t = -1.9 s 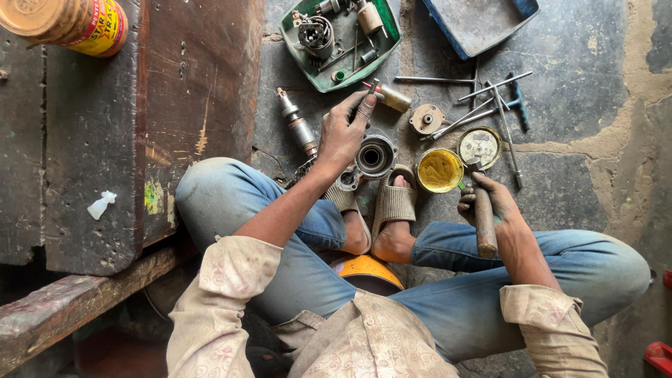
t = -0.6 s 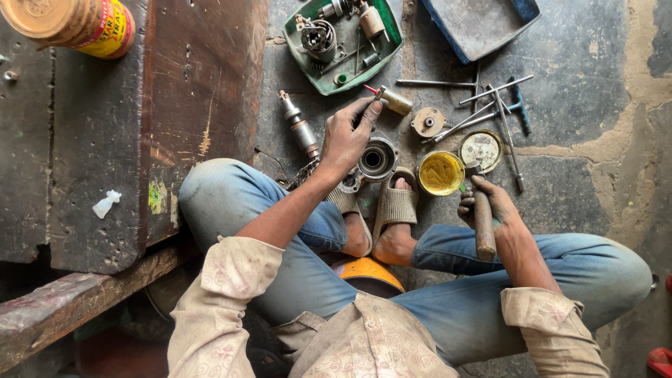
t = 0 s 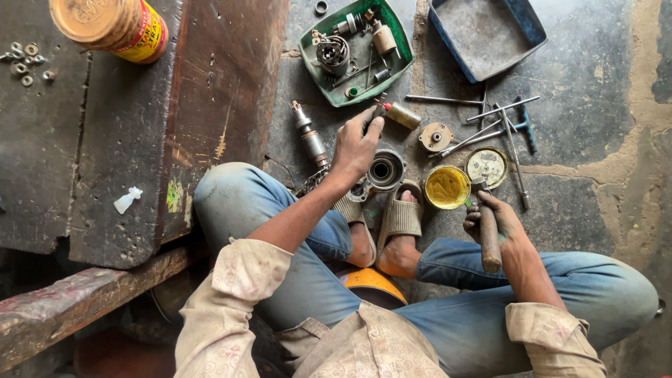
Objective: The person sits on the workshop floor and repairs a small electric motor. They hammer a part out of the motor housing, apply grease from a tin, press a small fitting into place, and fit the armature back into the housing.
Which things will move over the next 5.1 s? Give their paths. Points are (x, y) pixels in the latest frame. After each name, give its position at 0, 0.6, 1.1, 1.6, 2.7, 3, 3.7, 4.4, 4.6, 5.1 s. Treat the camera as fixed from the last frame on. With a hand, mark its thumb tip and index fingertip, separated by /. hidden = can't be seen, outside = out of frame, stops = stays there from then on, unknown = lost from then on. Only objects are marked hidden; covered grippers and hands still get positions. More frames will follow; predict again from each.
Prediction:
valve-shaped steel punch: (375, 111) (388, 118) (390, 115) (385, 117) (380, 129) (353, 103) (374, 127) (390, 136) (389, 139) (396, 163)
left hand: (378, 119)/(377, 107) (390, 127)/(388, 113) (393, 124)/(391, 107) (389, 125)/(387, 110) (389, 127)/(386, 104) (360, 104)/(354, 93) (378, 134)/(382, 119) (393, 140)/(387, 128) (393, 141)/(387, 129) (392, 169)/(397, 154)

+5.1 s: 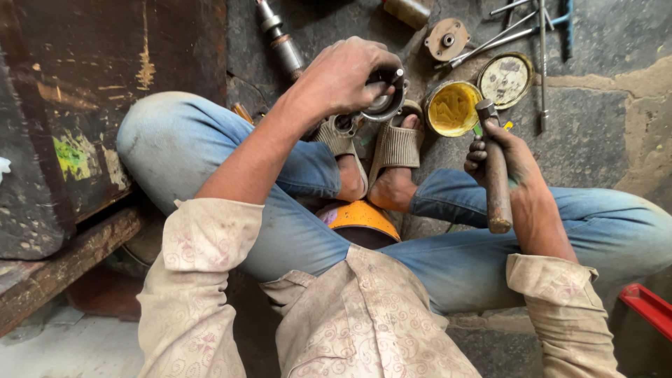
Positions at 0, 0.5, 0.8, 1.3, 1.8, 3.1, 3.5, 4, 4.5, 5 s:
wooden-handled hammer: (495, 165) (497, 166) (496, 166) (497, 167) (498, 164) (500, 164) (501, 165) (501, 165) (517, 125) (429, 116)
valve-shaped steel punch: (394, 82) (387, 88) (386, 89) (398, 64) (400, 56) (389, 96) (390, 92) (390, 96) (398, 98) (392, 94)
left hand: (388, 90)/(395, 68) (376, 94)/(393, 72) (376, 96)/(395, 74) (405, 67)/(400, 42) (403, 65)/(406, 36) (382, 102)/(386, 90) (381, 96)/(393, 83) (377, 101)/(387, 89) (386, 102)/(397, 89) (395, 89)/(395, 65)
right hand: (488, 122)/(481, 136) (489, 123)/(482, 139) (489, 123)/(482, 139) (489, 124)/(482, 140) (488, 122)/(481, 138) (493, 122)/(484, 138) (493, 122)/(484, 138) (494, 123)/(486, 138) (495, 129)/(511, 120) (420, 128)/(447, 122)

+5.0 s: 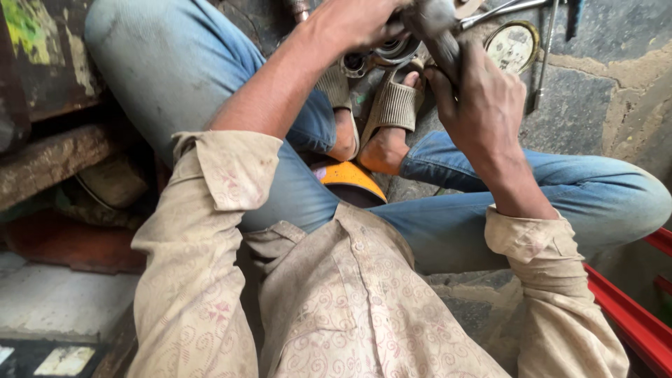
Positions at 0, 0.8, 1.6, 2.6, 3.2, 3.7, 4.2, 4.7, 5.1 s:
wooden-handled hammer: (448, 58) (500, 77) (478, 71) (487, 67) (449, 87) (482, 74) (483, 68) (475, 77) (463, 76)
valve-shaped steel punch: (408, 32) (402, 15) (409, 29) (408, 25) (405, 26) (402, 27) (410, 29) (405, 27) (410, 31)
left hand: (408, 32)/(411, 4) (421, 6)/outside (411, 35)/(410, 21) (415, 33)/(410, 14) (409, 31)/(412, 18) (399, 35)/(403, 17) (400, 40)/(410, 17) (402, 33)/(409, 9) (393, 41)/(409, 19)
right hand: (437, 71)/(466, 66) (497, 57)/(485, 71) (460, 67)/(479, 69) (468, 69)/(490, 71) (431, 94)/(456, 83) (461, 73)/(484, 69) (465, 72)/(492, 63) (450, 84)/(467, 82) (454, 77)/(475, 74)

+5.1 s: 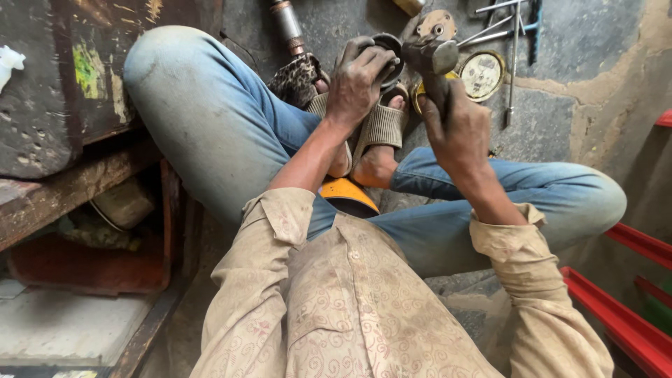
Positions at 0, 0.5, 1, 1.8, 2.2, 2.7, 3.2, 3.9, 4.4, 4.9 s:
wooden-handled hammer: (439, 99) (479, 95) (452, 106) (446, 116) stops
valve-shaped steel punch: (393, 62) (393, 62) (393, 62) (380, 49) (384, 58) (378, 60) (379, 60) (381, 60) (380, 59) (385, 61)
left hand: (379, 71)/(391, 52) (386, 57)/(391, 41) (384, 67)/(391, 50) (379, 56)/(375, 38) (382, 65)/(385, 48) (378, 61)/(380, 43) (379, 61)/(380, 44) (378, 66)/(382, 49) (377, 67)/(382, 48) (385, 67)/(387, 51)
right hand: (431, 100)/(449, 97) (455, 99)/(462, 94) (439, 99)/(447, 91) (435, 100)/(439, 107) (432, 101)/(437, 112) (428, 99)/(433, 114) (431, 100)/(436, 113) (429, 102)/(435, 115) (424, 100)/(434, 104) (425, 103)/(438, 112)

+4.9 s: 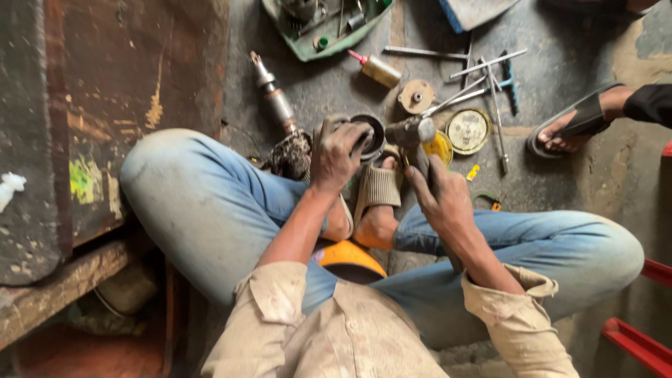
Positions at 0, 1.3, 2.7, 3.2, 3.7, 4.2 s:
wooden-handled hammer: (428, 181) (403, 165) (441, 150) (453, 158) (472, 178) (465, 183)
valve-shaped steel punch: (366, 134) hidden (371, 133) (370, 130) (285, 67) (317, 110)
left hand: (367, 139)/(367, 126) (366, 140)/(368, 124) (366, 140)/(370, 126) (371, 132)/(371, 118) (291, 73)/(290, 58) (295, 100)/(291, 86)
right hand: (410, 169)/(425, 176) (396, 166)/(418, 163) (432, 169)/(446, 168) (446, 148)/(447, 153) (479, 156)/(475, 168) (489, 159)/(497, 182)

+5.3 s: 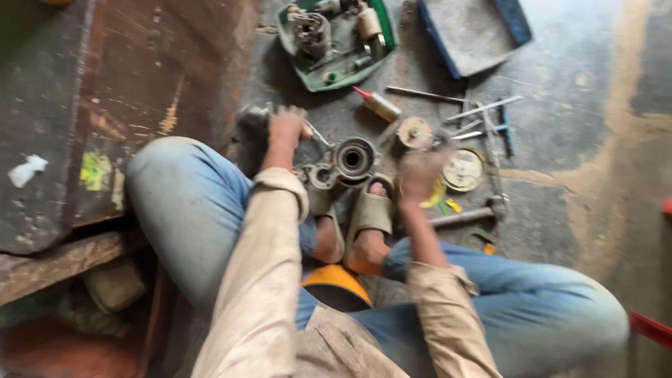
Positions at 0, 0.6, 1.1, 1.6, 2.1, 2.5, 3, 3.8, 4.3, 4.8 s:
motor armature with copper commutator: (268, 121) (287, 159) (349, 172) (354, 180) (345, 174) (352, 181) (352, 183) (347, 175) (269, 158) (181, 135)
round metal motor housing: (352, 161) (349, 170) (363, 171) (363, 180) (358, 178) (362, 183) (361, 181) (352, 167) stops
left hand: (302, 136)/(305, 110) (332, 132)/(317, 102) (366, 168)/(357, 143) (369, 174)/(360, 148) (367, 168)/(356, 145) (367, 173)/(358, 148) (369, 174)/(359, 150) (355, 160)/(342, 134) (297, 160)/(281, 124) (246, 136)/(227, 101)
right hand: (410, 141)/(440, 139) (367, 197)/(385, 155) (369, 184)/(387, 152) (354, 194)/(370, 150) (348, 196)/(369, 150) (348, 193)/(368, 148) (352, 192)/(368, 150) (411, 171)/(413, 149) (388, 184)/(414, 173) (391, 186)/(408, 176)

